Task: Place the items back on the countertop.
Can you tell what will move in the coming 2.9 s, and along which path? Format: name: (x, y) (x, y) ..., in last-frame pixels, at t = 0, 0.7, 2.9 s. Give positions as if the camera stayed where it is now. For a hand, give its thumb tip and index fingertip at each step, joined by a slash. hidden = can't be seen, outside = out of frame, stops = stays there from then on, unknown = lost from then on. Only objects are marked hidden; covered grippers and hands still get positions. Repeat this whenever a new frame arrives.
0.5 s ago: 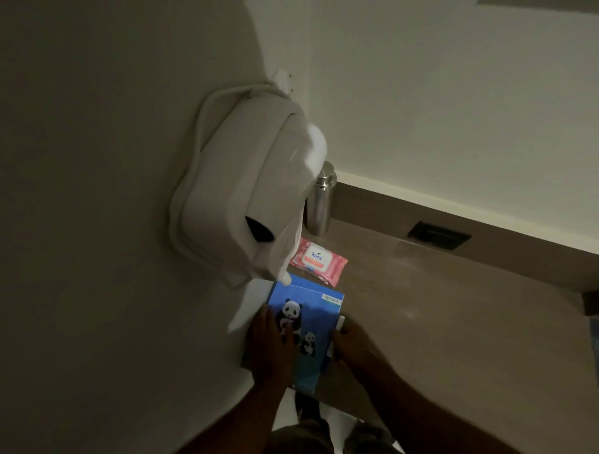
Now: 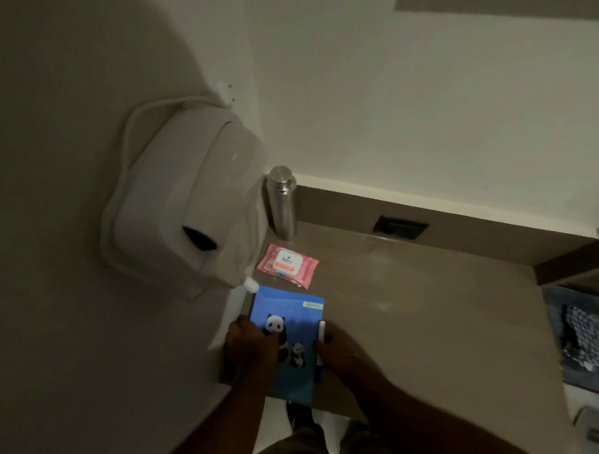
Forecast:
blue panda notebook: (285, 342) (377, 300) (410, 283)
white and blue marker: (321, 346) (415, 307) (448, 297)
pink wet wipes pack: (288, 265) (288, 265) (365, 328)
left hand: (276, 324)/(255, 329) (353, 284)/(344, 275) (378, 349)/(369, 298)
right hand: (316, 340)/(319, 335) (404, 305)/(392, 311) (460, 325)/(460, 321)

